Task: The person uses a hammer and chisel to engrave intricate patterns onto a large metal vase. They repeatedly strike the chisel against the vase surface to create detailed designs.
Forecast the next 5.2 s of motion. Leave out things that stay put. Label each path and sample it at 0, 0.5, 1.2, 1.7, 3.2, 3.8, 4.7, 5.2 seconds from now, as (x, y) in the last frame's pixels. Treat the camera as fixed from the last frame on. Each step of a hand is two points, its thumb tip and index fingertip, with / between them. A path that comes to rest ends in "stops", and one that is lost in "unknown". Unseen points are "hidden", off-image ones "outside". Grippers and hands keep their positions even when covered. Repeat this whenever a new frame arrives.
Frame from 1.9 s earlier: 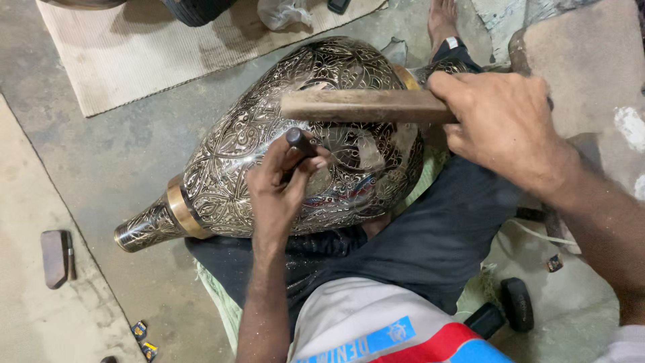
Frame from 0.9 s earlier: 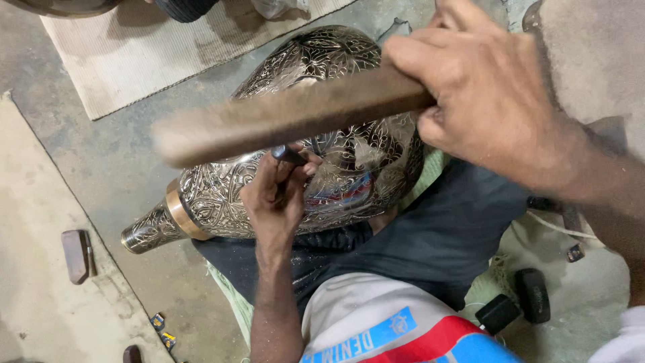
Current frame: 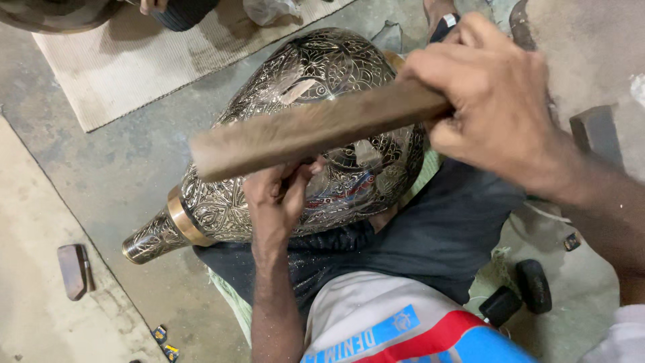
wooden mallet stick: (331, 124) (389, 104) (534, 90) (459, 157) (425, 160) (507, 165) (441, 167) (456, 160)
dark metal chisel: hidden hidden (238, 119) (348, 149) (359, 166) stops
left hand: (306, 162)/(307, 146) (304, 158)/(307, 146) (262, 138)/(248, 112) (337, 169)/(351, 140) (348, 174)/(362, 159) stops
right hand: (436, 103)/(410, 77) (481, 92)/(459, 75) (481, 144)/(499, 137) (449, 223)/(458, 206) (454, 207)/(470, 202) (441, 211)/(454, 202) (470, 209)/(476, 194) (466, 207)/(479, 200)

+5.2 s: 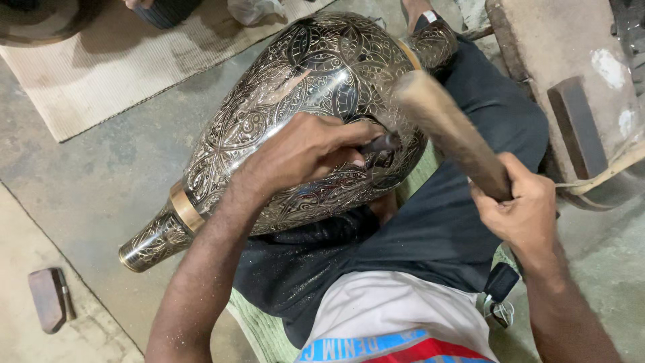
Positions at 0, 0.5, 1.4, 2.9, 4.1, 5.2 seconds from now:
wooden mallet stick: (459, 139) (433, 144) (466, 123) (441, 159) (436, 164) (417, 93)
dark metal chisel: (378, 144) (369, 146) (369, 146) hidden hidden (318, 152)
left hand: (362, 158)/(379, 140) (357, 160)/(372, 137) (348, 157)/(367, 139) (359, 171)/(374, 152) (357, 166)/(373, 148) (330, 156)/(314, 135)
right hand: (472, 183)/(484, 176) (445, 198)/(457, 181) (456, 184)/(463, 171) (467, 184)/(477, 177) (461, 189)/(471, 181) (475, 137)/(478, 100)

